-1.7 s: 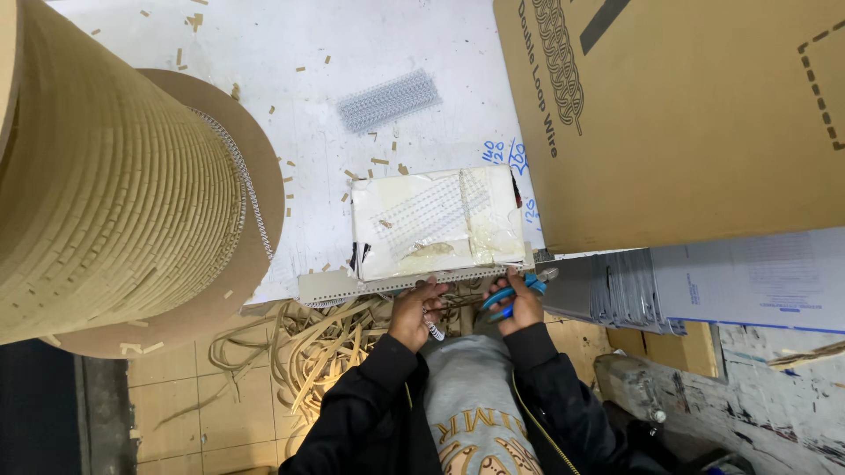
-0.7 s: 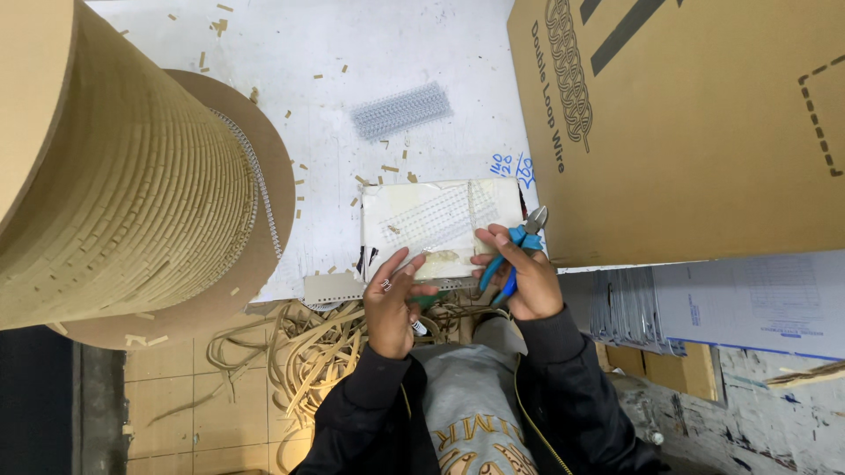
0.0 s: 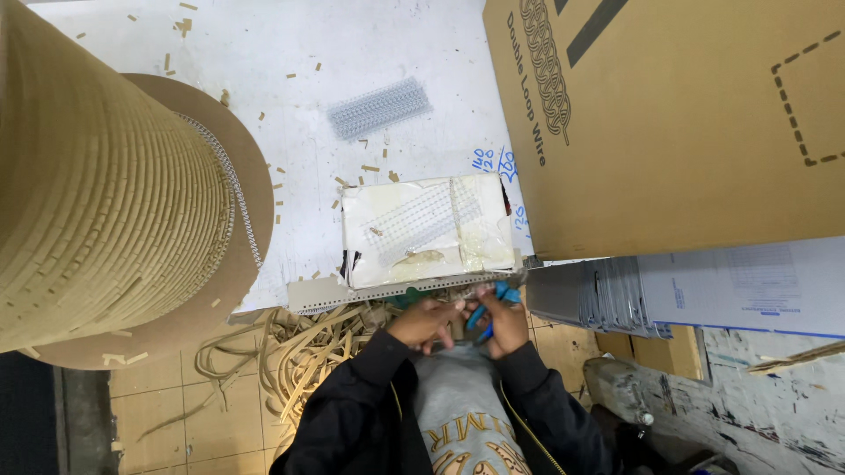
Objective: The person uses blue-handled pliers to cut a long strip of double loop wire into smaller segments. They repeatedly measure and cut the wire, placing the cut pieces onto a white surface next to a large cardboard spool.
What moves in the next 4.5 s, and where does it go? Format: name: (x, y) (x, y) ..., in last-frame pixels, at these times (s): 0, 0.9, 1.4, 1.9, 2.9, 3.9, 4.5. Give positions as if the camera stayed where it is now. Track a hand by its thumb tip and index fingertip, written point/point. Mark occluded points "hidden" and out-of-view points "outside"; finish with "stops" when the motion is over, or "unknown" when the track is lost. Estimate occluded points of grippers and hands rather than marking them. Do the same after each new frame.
blue-handled pliers: (499, 298) (517, 288) (519, 291) (471, 310) (439, 315) (537, 291) (505, 238)
long double loop wire strip: (449, 307) (408, 293) (409, 297) (411, 301) (420, 334) (419, 327) (403, 325)
short cut wire segment: hidden hidden hidden hidden (467, 280) (472, 294) (442, 233)
left hand: (459, 303)/(459, 320) (408, 291)/(411, 313) (411, 295)/(415, 316) (414, 292)/(422, 308) (424, 287)/(423, 300) (434, 301)/(439, 294) (397, 278)/(396, 259)
right hand: (475, 287)/(475, 292) (498, 275)/(499, 283) (498, 274)/(504, 278) (458, 310)/(462, 306) (425, 322)/(438, 327) (513, 275)/(513, 283) (484, 237)/(471, 229)

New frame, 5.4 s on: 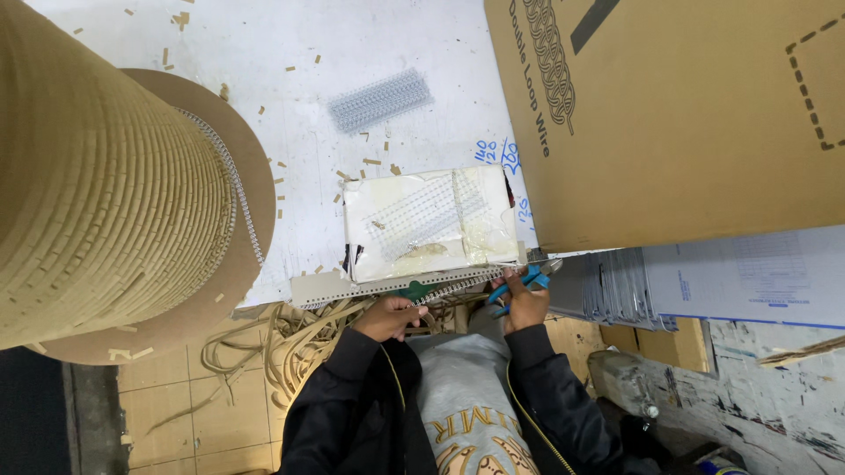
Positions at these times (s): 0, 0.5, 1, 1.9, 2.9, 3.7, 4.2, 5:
blue-handled pliers: (528, 278) (520, 284) (440, 301) (518, 286) (497, 237) (518, 287) (521, 281) (439, 300)
long double loop wire strip: (425, 298) (411, 288) (415, 314) (433, 331) (410, 326) (455, 304) (409, 296) (420, 333)
short cut wire segment: hidden hidden hidden (470, 275) (428, 227) hidden hidden hidden
left hand: (423, 309)/(417, 324) (415, 287)/(418, 307) (419, 290)/(423, 288) (432, 283)/(428, 292) (396, 273)/(382, 251) (462, 319)/(460, 324) (418, 299)/(418, 312) (420, 289)/(425, 289)
right hand: (506, 267)/(511, 271) (505, 272)/(502, 282) (430, 304)/(437, 298) (509, 264)/(498, 279) (474, 231)/(467, 222) (496, 272)/(498, 278) (499, 267)/(501, 273) (436, 310)/(440, 291)

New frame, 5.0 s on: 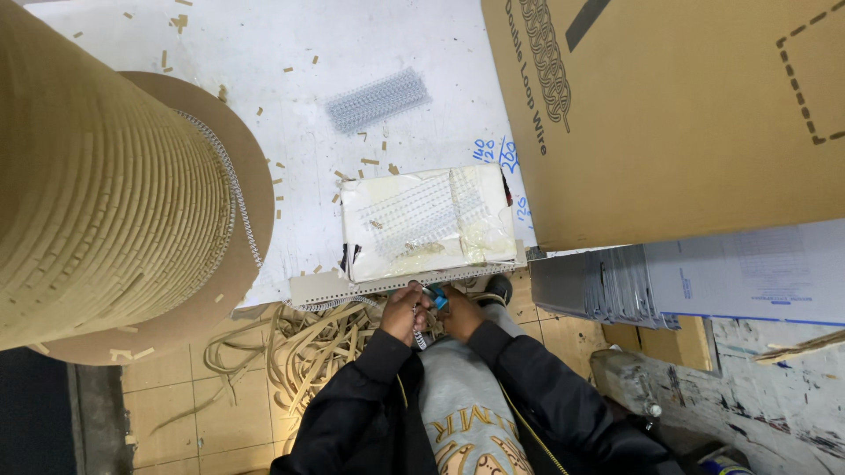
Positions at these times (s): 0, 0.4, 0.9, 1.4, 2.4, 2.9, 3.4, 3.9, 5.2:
blue-handled pliers: (438, 300) (438, 303) (527, 283) (528, 287) (476, 244) (477, 296) (523, 283) (526, 280) (437, 302)
long double loop wire strip: (419, 332) (425, 332) (435, 329) (422, 331) (405, 324) (448, 304) (354, 310) (342, 314) (324, 336)
short cut wire segment: hidden (469, 271) (470, 275) (461, 295) (408, 198) hidden hidden hidden hidden
left hand: (418, 288)/(424, 288) (429, 278)/(426, 296) (429, 284)/(433, 283) (432, 294)/(435, 288) (385, 262)/(387, 247) (450, 285)/(461, 314) (435, 303)/(436, 319) (423, 310)/(414, 320) (418, 290)/(420, 286)
right hand: (435, 309)/(439, 290) (426, 307)/(441, 315) (509, 264)/(505, 276) (508, 271)/(504, 277) (457, 243)/(451, 230) (450, 301)/(457, 303) (506, 269)/(506, 275) (505, 266)/(510, 270) (434, 309)/(434, 301)

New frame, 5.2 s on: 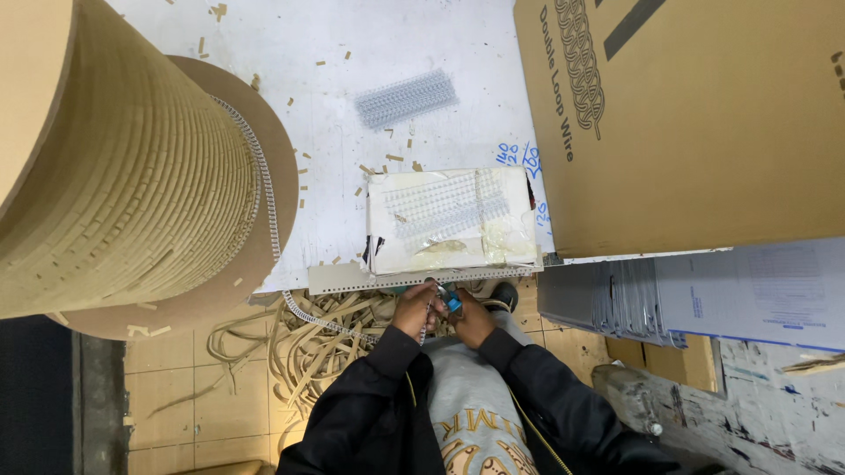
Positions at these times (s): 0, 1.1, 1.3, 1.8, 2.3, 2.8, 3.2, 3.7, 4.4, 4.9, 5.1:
blue-handled pliers: (450, 301) (484, 302) (532, 284) (548, 273) (518, 233) (488, 302) (540, 279) (541, 281) (477, 302) (452, 300) (452, 302)
long double loop wire strip: (337, 326) (342, 329) (345, 323) (340, 313) (334, 327) (346, 322) (305, 355) (317, 335) (332, 328) stops
short cut wire segment: hidden (480, 273) (480, 271) (474, 272) (446, 225) hidden hidden hidden hidden hidden hidden
left hand: (433, 287)/(434, 283) (444, 278)/(445, 289) (442, 279)/(443, 283) (426, 280)/(430, 275) (403, 256)/(409, 242) (467, 282)/(478, 313) (447, 319)/(443, 324) (433, 302)/(438, 316) (433, 281)/(443, 295) (440, 279)/(446, 287) (445, 278)/(444, 294)
right hand: (447, 307)/(447, 299) (462, 303)/(478, 317) (520, 265)/(508, 282) (529, 258)/(523, 264) (504, 232)/(495, 226) (463, 308)/(472, 312) (524, 271)/(523, 274) (524, 270)/(527, 275) (466, 308)/(470, 299) (444, 305)/(447, 300) (452, 313)/(454, 315)

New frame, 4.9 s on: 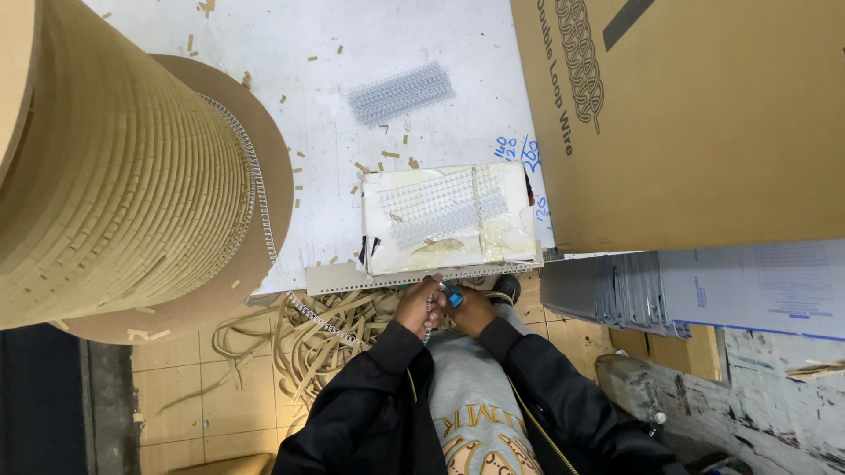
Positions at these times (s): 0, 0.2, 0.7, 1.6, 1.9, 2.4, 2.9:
blue-handled pliers: (452, 297) (451, 298) (530, 285) (550, 282) (529, 257) (509, 259) (527, 284)
long double loop wire strip: (330, 329) (333, 327) (338, 327) (336, 331) (333, 330) (337, 320) (353, 308)
short cut wire segment: hidden (484, 271) (482, 272) (484, 276) (448, 230) stops
left hand: (438, 277)/(444, 285) (443, 275)/(442, 291) (442, 280)/(444, 281) (437, 285)/(438, 279) (416, 256)/(417, 247) (433, 267)/(447, 267) (468, 311)/(463, 315)
right hand: (443, 302)/(447, 297) (451, 310)/(454, 311) (518, 264)/(513, 277) (532, 266)/(527, 273) (513, 244)/(498, 235) (483, 260)/(473, 252) (506, 274)/(505, 282)

